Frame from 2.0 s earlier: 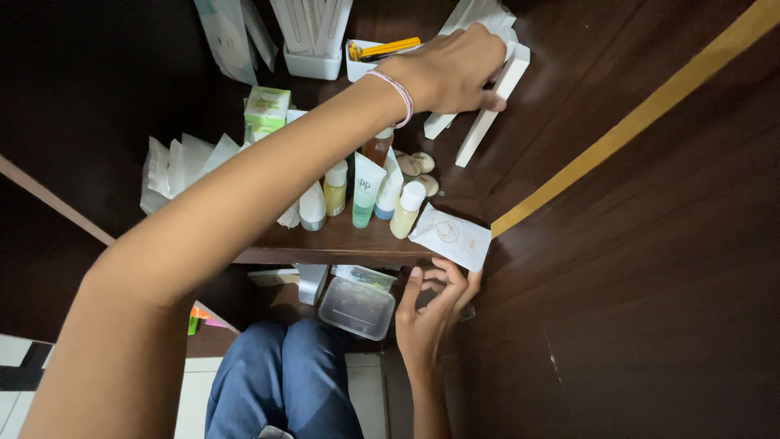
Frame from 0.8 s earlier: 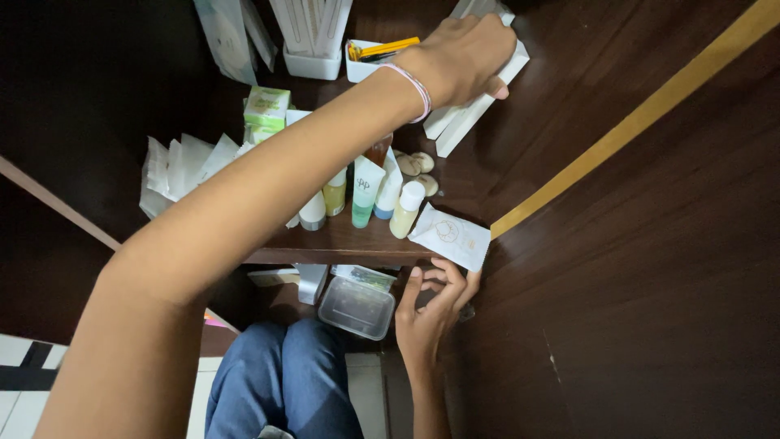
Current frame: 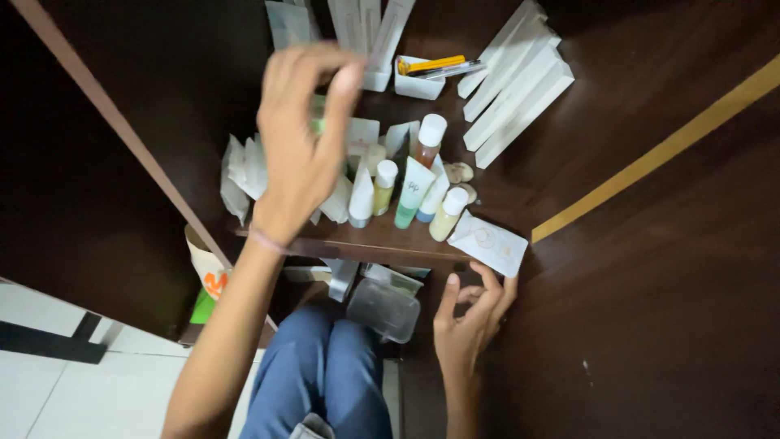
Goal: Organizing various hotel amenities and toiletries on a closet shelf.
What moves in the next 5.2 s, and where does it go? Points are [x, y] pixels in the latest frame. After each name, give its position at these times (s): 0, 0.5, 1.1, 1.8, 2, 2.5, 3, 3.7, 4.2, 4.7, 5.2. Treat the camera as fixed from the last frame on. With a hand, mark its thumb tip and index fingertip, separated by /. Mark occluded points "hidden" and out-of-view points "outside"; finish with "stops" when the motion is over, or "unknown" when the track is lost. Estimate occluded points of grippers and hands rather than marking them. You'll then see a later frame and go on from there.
bunch of white sachets: [252, 174] [252, 174] [252, 174] [252, 174] [252, 174] [252, 174] [252, 174] [253, 151] [258, 151] [196, 239] [287, 349]
left hand: [376, 82]/[376, 70] [338, 183]/[318, 113] [354, 225]/[341, 135] [362, 215]/[342, 160] [351, 228]/[327, 155] [259, 222]/[265, 186] [254, 262]/[203, 221] [268, 138]/[284, 157] [262, 143]/[251, 118] [187, 243]/[169, 193] [246, 406]/[249, 306]
right hand: [454, 280]/[479, 265] [450, 274]/[477, 248] [407, 217]/[437, 179] [405, 213]/[430, 182] [401, 213]/[439, 170] [429, 219]/[452, 184] [259, 249]/[261, 214] [259, 217]/[264, 163] [272, 214]/[264, 170] [249, 280]/[244, 252] [288, 371]/[325, 301]

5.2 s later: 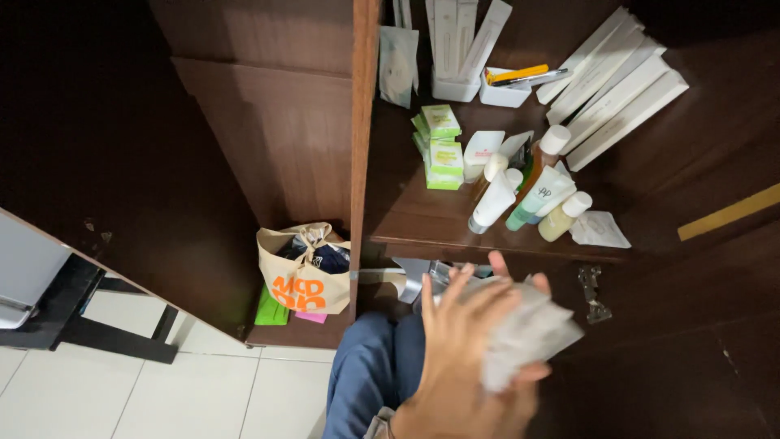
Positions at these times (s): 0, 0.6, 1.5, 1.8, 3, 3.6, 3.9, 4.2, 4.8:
bunch of white sachets: [524, 332] [624, 404] [652, 405] [655, 407] [649, 407] [614, 278] [608, 286] [641, 312] [568, 312]
white sachet with round print: [598, 230] [598, 230] [598, 230] [598, 230] [598, 230] [615, 239] [610, 250] [619, 259] hidden
stack of green soap boxes: [441, 146] [470, 170] [416, 135] [420, 145] stops
white packet with pink logo: [483, 150] [483, 150] [483, 150] [488, 150] [451, 118] stops
left hand: [539, 375]/[517, 289] [462, 201]/[478, 99] [444, 184]/[436, 154] [458, 185]/[451, 140] [620, 202]/[600, 97] [542, 245]/[491, 138] [539, 245]/[482, 140] [532, 281]/[458, 172] [583, 399]/[586, 283]
right hand: [490, 356]/[506, 294] [587, 416]/[610, 354] [621, 416]/[632, 351] [622, 416]/[641, 354] [613, 414]/[634, 352] [588, 303]/[601, 245] [575, 307]/[598, 259] [592, 304]/[655, 288] [587, 343]/[564, 266]

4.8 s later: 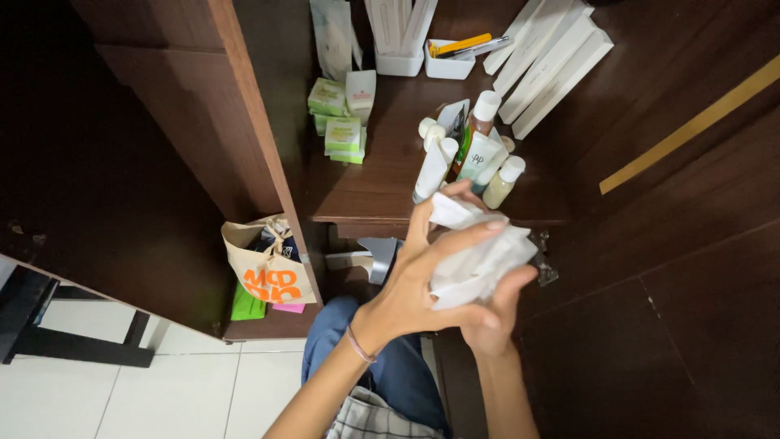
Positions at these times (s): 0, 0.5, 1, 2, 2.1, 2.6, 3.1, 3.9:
bunch of white sachets: [478, 255] [416, 249] [385, 240] [373, 148] [370, 140] [390, 111] [367, 109] [368, 112]
green and white tube: [477, 162] [477, 162] [477, 162] [411, 150] [408, 145] [402, 146] [390, 147] [390, 147]
small pale yellow bottle: [503, 182] [503, 182] [498, 180] hidden hidden hidden [411, 118] [411, 118]
amber antiseptic bottle: [479, 121] [479, 121] [479, 121] [435, 87] [435, 84] [431, 67] [424, 66] [424, 66]
small amber bottle with white cap: hidden hidden hidden [452, 97] [452, 97] [452, 97] [452, 97] [463, 69]
left hand: [501, 335]/[501, 228] [439, 280]/[431, 221] [410, 256]/[389, 204] [399, 164]/[375, 105] [396, 150]/[370, 95] [419, 137]/[413, 84] [393, 126]/[369, 67] [394, 125]/[365, 66]
right hand: [517, 288]/[498, 220] [441, 300]/[444, 204] [452, 220]/[530, 151] [405, 175]/[423, 108] [403, 166]/[423, 105] [385, 135]/[425, 93] [479, 84]/[472, 68] [471, 77]/[473, 64]

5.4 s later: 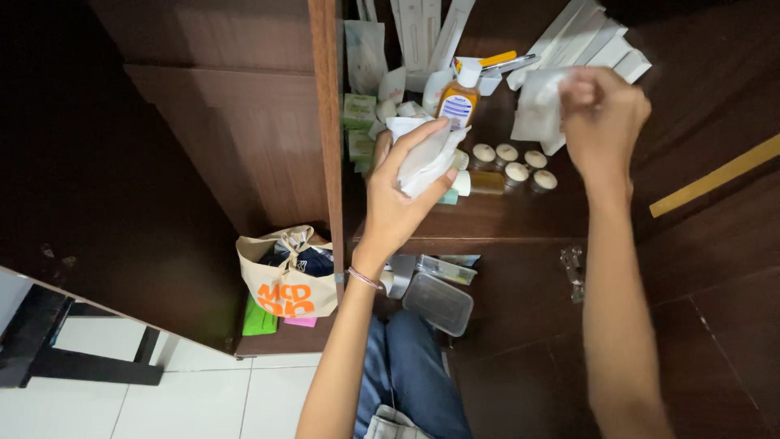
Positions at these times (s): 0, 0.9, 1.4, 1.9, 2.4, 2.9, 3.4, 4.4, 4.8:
small white sachet: [540, 107] [499, 106] [502, 102] [517, 96] [517, 92] [513, 85] [501, 91] stops
right hand: [574, 88]/[572, 68] [493, 129]/[498, 108] [509, 114]/[521, 98] [541, 101]/[531, 87] [533, 105]/[532, 93] [542, 79]/[538, 76] [482, 129]/[477, 104] [487, 145]/[490, 123] [475, 126]/[464, 111]

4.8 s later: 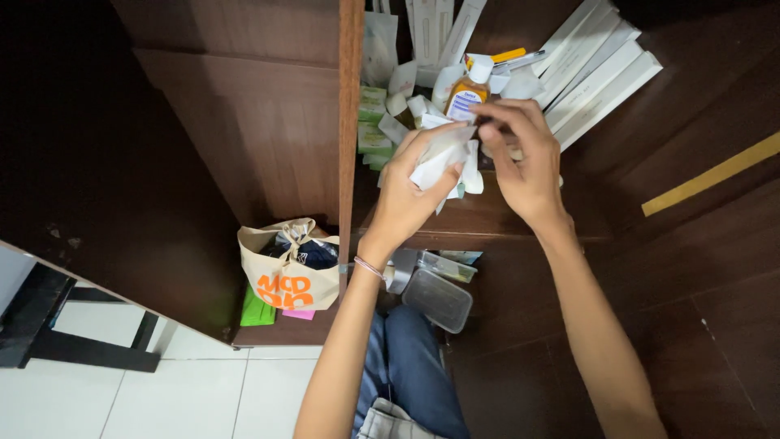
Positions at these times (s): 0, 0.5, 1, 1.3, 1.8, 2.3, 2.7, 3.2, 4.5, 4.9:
bunch of white sachets: [444, 159] [445, 160] [445, 163] [440, 162] [439, 163] [405, 155] [407, 154] [413, 154] [419, 156] [435, 162]
translucent amenity sachet: [469, 137] [555, 72] [541, 99] [530, 107] [526, 116] stops
small white sachet: hidden hidden hidden hidden hidden [451, 165] [458, 147] [572, 69] [523, 83] [514, 82]
left hand: [460, 167]/[462, 127] [457, 175]/[470, 139] [457, 175]/[469, 143] [454, 174]/[465, 142] [454, 174]/[466, 145] [425, 144]/[425, 113] [433, 151]/[433, 121] [434, 153]/[438, 124] [436, 158]/[441, 125] [452, 171]/[403, 90]
right hand: [487, 122]/[476, 107] [592, 87]/[593, 59] [566, 77]/[569, 76] [548, 85]/[561, 88] [540, 98]/[556, 71] [479, 144]/[480, 138] [470, 154]/[473, 138] [593, 73]/[586, 78] [543, 75]/[549, 72] [464, 148]/[460, 109]

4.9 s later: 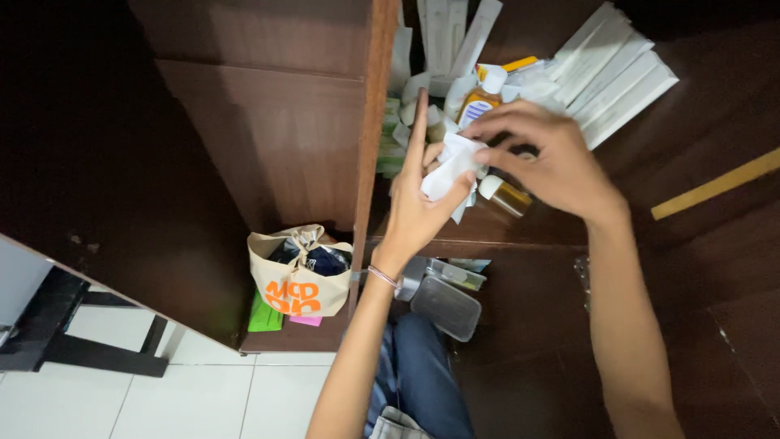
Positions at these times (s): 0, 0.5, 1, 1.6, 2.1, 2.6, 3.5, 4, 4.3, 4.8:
crumpled white sachet: [467, 152] [584, 45] [562, 105] [565, 103] [563, 102] [555, 101] [557, 111] [557, 111] [557, 111] hidden
flat white cotton pad sachet: hidden hidden hidden hidden hidden hidden [458, 160] [606, 60] [568, 66] [522, 96]
left hand: [468, 179]/[419, 101] [463, 176]/[445, 112] [465, 175]/[461, 127] [463, 176]/[460, 131] [461, 176]/[460, 133] [461, 178]/[461, 133] [466, 162]/[453, 129] [470, 183]/[472, 142] stops
right hand: [480, 157]/[475, 118] [610, 51]/[621, 43] [591, 106]/[574, 102] [599, 103]/[580, 100] [596, 102]/[573, 98] [590, 109]/[571, 106] [444, 203]/[453, 146] [629, 49]/[628, 65] [593, 67]/[592, 67] [530, 99]/[551, 83]

